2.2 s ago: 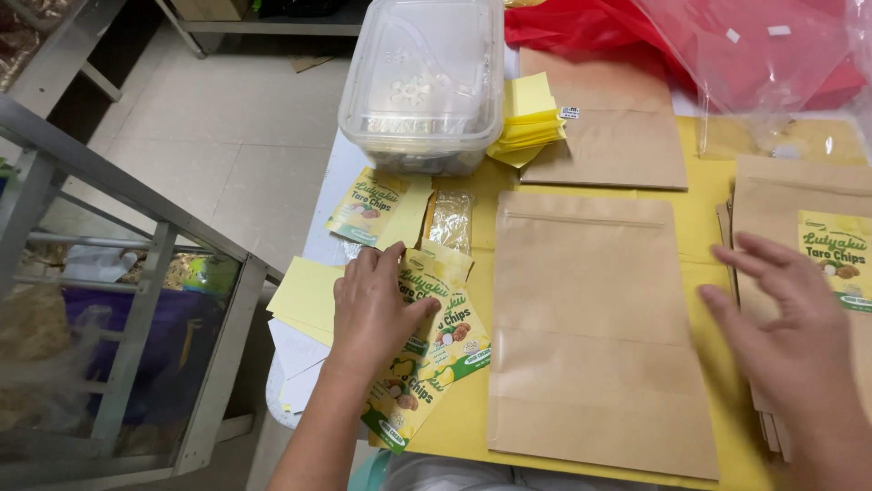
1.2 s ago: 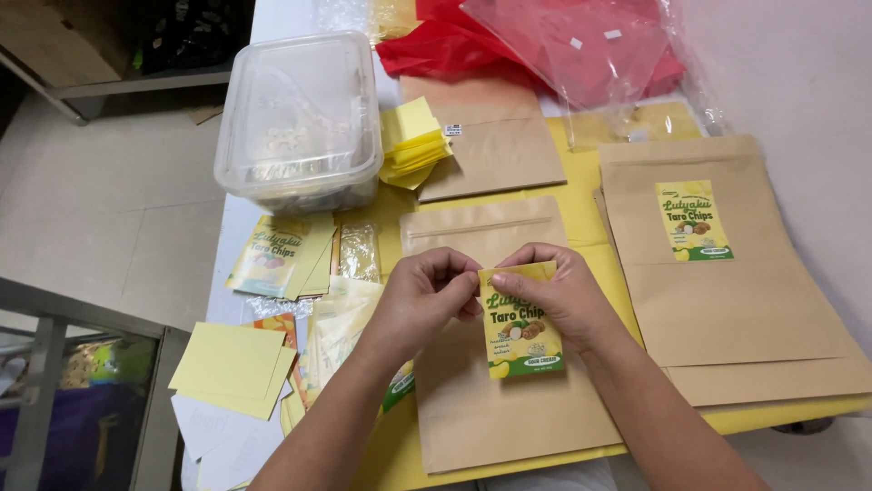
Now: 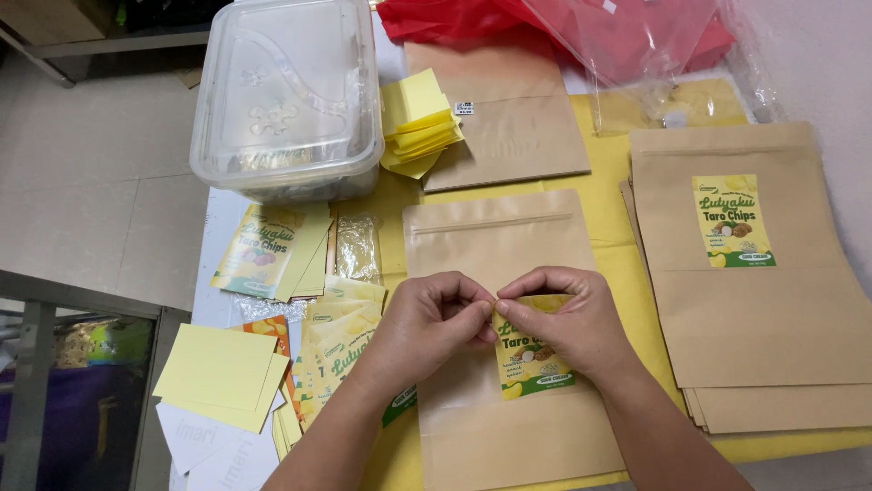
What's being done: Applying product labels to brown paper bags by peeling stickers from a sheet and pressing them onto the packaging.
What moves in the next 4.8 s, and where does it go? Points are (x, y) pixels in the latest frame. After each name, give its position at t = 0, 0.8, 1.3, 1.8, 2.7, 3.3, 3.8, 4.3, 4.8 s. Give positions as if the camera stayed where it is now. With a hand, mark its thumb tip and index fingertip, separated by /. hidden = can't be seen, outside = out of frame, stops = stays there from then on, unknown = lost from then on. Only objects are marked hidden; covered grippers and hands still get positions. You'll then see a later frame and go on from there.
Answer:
yellow taro chips label: (534, 346) (536, 352) (537, 352) (538, 353) (538, 352) (544, 355) (525, 340) (456, 285) (487, 278)
yellow sticker backing paper: hidden hidden hidden hidden hidden hidden hidden (453, 278) (484, 269)
left hand: (490, 310)/(493, 311) (488, 314)/(491, 317) (488, 314)/(491, 315) (489, 315)/(490, 313) (488, 313)/(488, 314) (490, 316)/(498, 326) (478, 312)/(485, 318) (485, 329)/(486, 332) (488, 312)/(471, 321)
right hand: (498, 311)/(501, 295) (500, 310)/(502, 308) (500, 311)/(504, 308) (502, 310)/(504, 309) (502, 310)/(502, 308) (500, 317)/(505, 315) (499, 309)/(527, 260) (491, 318)/(498, 292) (500, 322)/(502, 308)

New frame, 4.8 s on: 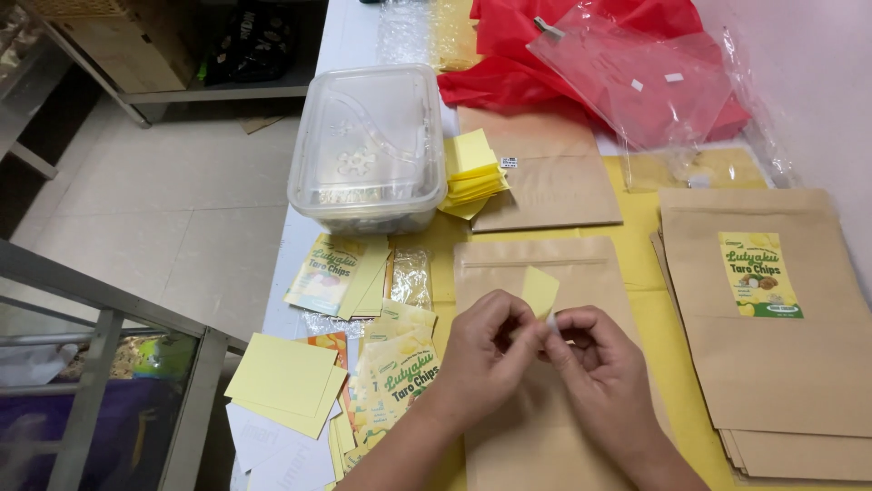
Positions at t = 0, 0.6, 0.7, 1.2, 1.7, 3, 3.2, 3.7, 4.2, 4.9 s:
yellow taro chips label: (541, 300) (559, 295) (564, 291) (563, 316) (560, 331) (545, 326) stops
yellow sticker backing paper: (538, 292) (534, 273) (539, 269) (551, 316) hidden hidden hidden hidden hidden hidden
left hand: (544, 327)/(528, 335) (528, 314)/(536, 290) (554, 333)/(542, 289) (525, 324)/(547, 304) (541, 326)/(539, 333) (528, 358)/(524, 325) (527, 359)/(523, 326) (527, 361)/(525, 325) (525, 364)/(525, 326) (527, 361)/(545, 331)
right hand: (550, 341)/(550, 329) (572, 321)/(561, 299) (574, 316)/(563, 290) (615, 353)/(584, 254) (556, 330)/(547, 314) (558, 359)/(562, 322) (559, 361)/(562, 324) (561, 369)/(562, 327) (562, 369)/(562, 326) (562, 363)/(547, 333)

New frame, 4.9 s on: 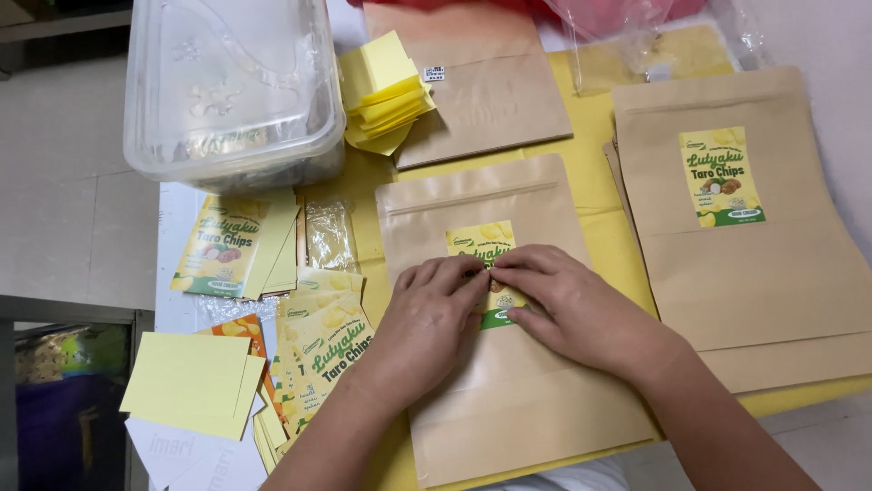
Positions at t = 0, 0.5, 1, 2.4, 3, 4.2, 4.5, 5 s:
brown paper pouch: (501, 312) (501, 312) (501, 312) (501, 312) (501, 312) (508, 323) (510, 325) (516, 328)
yellow sticker backing paper: hidden hidden hidden (515, 295) (404, 15) (374, 65) stops
left hand: (473, 315)/(491, 278) (483, 316)/(481, 252) (486, 312)/(476, 256) (481, 321)/(473, 326) (396, 53)/(400, 64) (430, 352)/(398, 288) (432, 356)/(399, 288) (422, 329)/(398, 271)
right hand: (510, 313)/(492, 281) (492, 293)/(478, 241) (500, 258)/(486, 227) (462, 233)/(453, 247) (449, 331)/(446, 247) (561, 304)/(591, 243) (560, 305)/(591, 242) (570, 307)/(602, 240)

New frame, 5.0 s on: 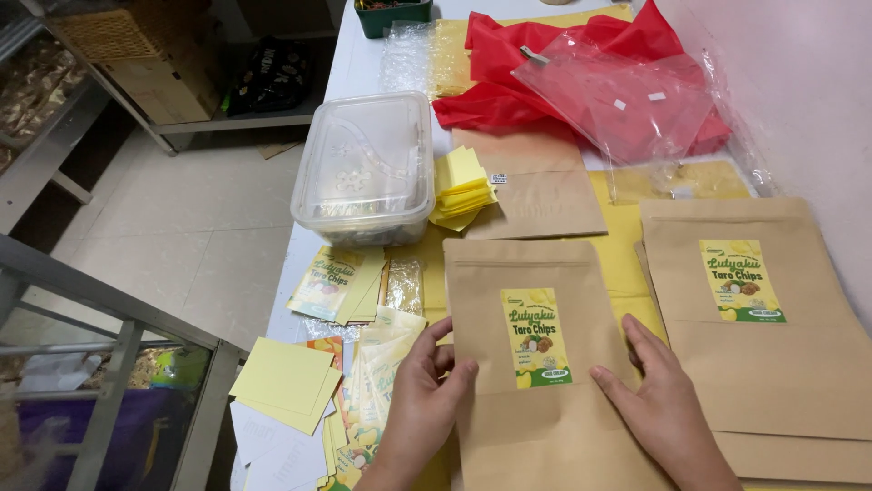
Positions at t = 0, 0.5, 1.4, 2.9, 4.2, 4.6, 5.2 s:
yellow taro chips label: (535, 337) (579, 315) (710, 290) stops
brown paper pouch: (549, 381) (596, 364) (731, 321) stops
yellow taro chips label: hidden hidden (399, 367) (409, 331) (559, 425) stops
left hand: (471, 361)/(457, 315) (494, 364)/(485, 312) (403, 380)/(379, 334) (367, 314)/(368, 311) (521, 381)/(525, 384) stops
right hand: (599, 371)/(630, 318) (685, 350)/(693, 295) (733, 306)/(744, 271) outside/(467, 469) (527, 384)/(531, 370) stops

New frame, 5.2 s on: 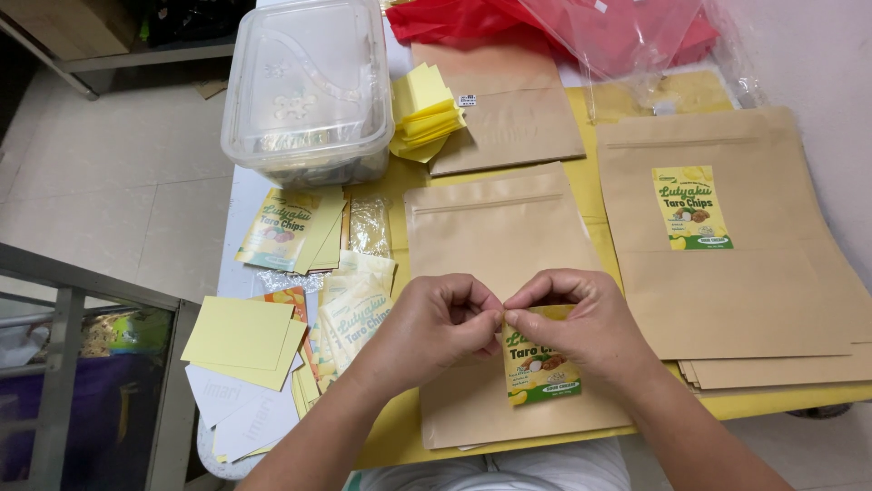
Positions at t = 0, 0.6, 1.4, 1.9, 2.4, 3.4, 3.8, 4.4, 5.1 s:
yellow taro chips label: (541, 355) (547, 349) (555, 352) (550, 351) (551, 351) (511, 259) (470, 269) (514, 250) (509, 246)
left hand: (501, 323)/(499, 324) (497, 323)/(498, 332) (502, 325)/(504, 330) (498, 324)/(502, 327) (493, 324)/(497, 334) (481, 301)/(486, 306) (508, 320)/(507, 320) (507, 274)/(498, 285) (479, 264)/(495, 247)
right hand: (507, 323)/(507, 309) (516, 322)/(512, 321) (518, 325)/(510, 313) (514, 329)/(506, 317) (505, 323)/(507, 322) (516, 295)/(552, 245) (517, 305)/(518, 281) (540, 285)/(539, 278) (553, 283)/(541, 228)

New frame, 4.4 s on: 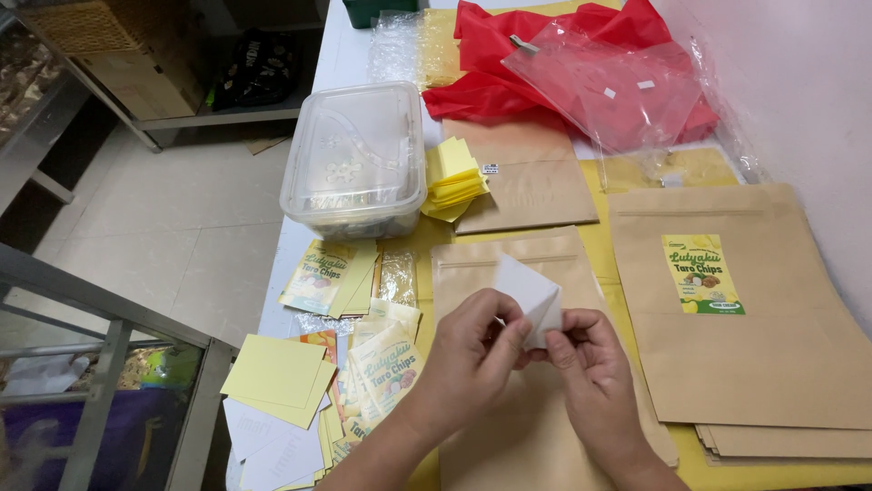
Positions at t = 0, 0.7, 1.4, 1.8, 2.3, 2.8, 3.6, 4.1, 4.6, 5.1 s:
yellow taro chips label: (530, 303) (525, 299) (518, 316) (519, 318) (517, 320) (517, 319) (518, 320) (517, 319) (514, 320) (509, 318)
left hand: (524, 323)/(515, 333) (498, 314)/(513, 299) (494, 312)/(483, 296) (502, 346)/(501, 321) (504, 351)/(499, 321) (505, 354)/(499, 321) (505, 353)/(499, 322) (506, 355)/(499, 320) (504, 357)/(509, 325) (507, 357)/(503, 332)
right hand: (554, 336)/(553, 329) (565, 334)/(555, 284) (527, 312)/(538, 288) (532, 341)/(540, 311) (533, 354)/(535, 310) (533, 354)/(535, 311) (533, 355)/(533, 312) (531, 352)/(530, 320) (525, 343)/(507, 312) (520, 326)/(513, 290)

